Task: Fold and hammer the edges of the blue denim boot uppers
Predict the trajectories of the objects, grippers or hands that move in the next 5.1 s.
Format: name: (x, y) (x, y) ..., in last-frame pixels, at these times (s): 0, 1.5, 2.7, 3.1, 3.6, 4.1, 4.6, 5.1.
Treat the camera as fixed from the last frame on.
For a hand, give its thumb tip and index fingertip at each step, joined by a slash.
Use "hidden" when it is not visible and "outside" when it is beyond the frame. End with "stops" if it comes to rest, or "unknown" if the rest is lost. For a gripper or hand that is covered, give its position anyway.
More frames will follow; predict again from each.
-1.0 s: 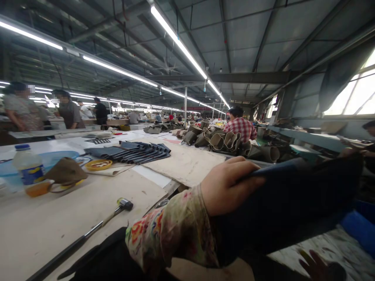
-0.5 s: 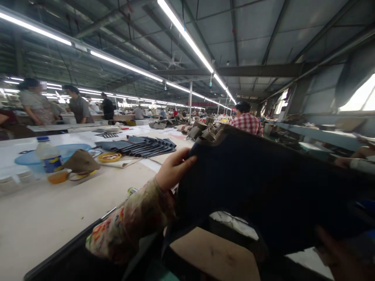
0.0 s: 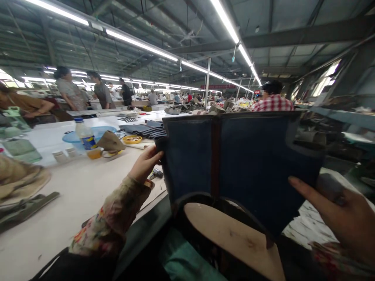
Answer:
blue denim boot upper with brown strips: (226, 160) (229, 238) (231, 240) (226, 235) (231, 243) (231, 249) (231, 249) (231, 243)
small yellow-handled folding tool: hidden outside (292, 253) (264, 243) (242, 232) (244, 236) (240, 234) (238, 232)
left hand: (167, 155)/(168, 150) (252, 251)/(262, 240) (272, 262)/(275, 250) (252, 247)/(256, 239) (229, 239)/(235, 229) (225, 245)/(230, 233) (228, 235)/(231, 230) (227, 237)/(233, 232)
right hand: (288, 184)/(299, 197) outside/(286, 280) (294, 269)/(283, 249) (267, 255)/(257, 239) (245, 243)/(237, 229) (245, 241)/(238, 233) (242, 238)/(235, 232) (241, 237)/(233, 228)

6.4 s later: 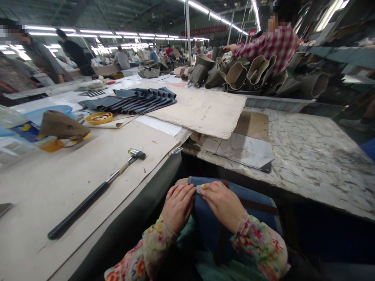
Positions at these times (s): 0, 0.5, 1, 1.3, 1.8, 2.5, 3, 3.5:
black-handled mallet: (105, 186) (105, 186) (105, 186) (109, 183) (200, 215) (203, 225) (163, 192) (113, 179)
small yellow-handled folding tool: (201, 189) (203, 190) (241, 211) (250, 216) (255, 220) (253, 220) (253, 223) (228, 208)
left hand: (192, 198)/(198, 189) (189, 198)/(193, 187) (142, 190)/(142, 179) (108, 189)/(104, 189) (194, 225)/(191, 229) (195, 234)/(195, 229) (160, 202)/(158, 194) (143, 185)/(141, 177)
right hand: (205, 195)/(197, 193) (209, 198)/(200, 194) (248, 224)/(238, 214) (257, 233)/(246, 219) (260, 235)/(249, 221) (260, 235)/(250, 221) (257, 232)/(251, 212) (233, 215)/(228, 201)

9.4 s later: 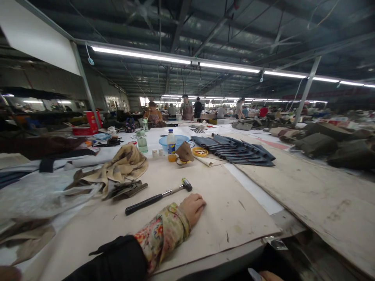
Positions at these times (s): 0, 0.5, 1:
left hand: (202, 208)/(207, 206) (212, 219)/(217, 219) (212, 216)/(216, 217)

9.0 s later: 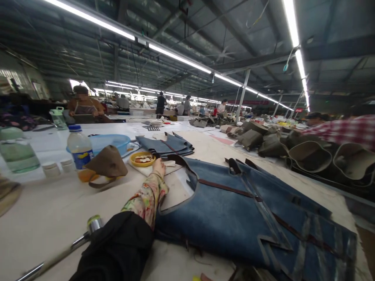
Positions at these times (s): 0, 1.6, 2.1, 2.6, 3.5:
stack of blue denim boot uppers: (252, 211) (231, 199) (235, 206) (232, 204) (231, 197)

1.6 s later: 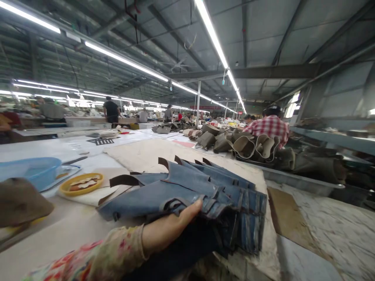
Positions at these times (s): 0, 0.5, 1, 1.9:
left hand: (199, 200)/(208, 197) outside outside/(168, 269) (172, 237)/(173, 244)

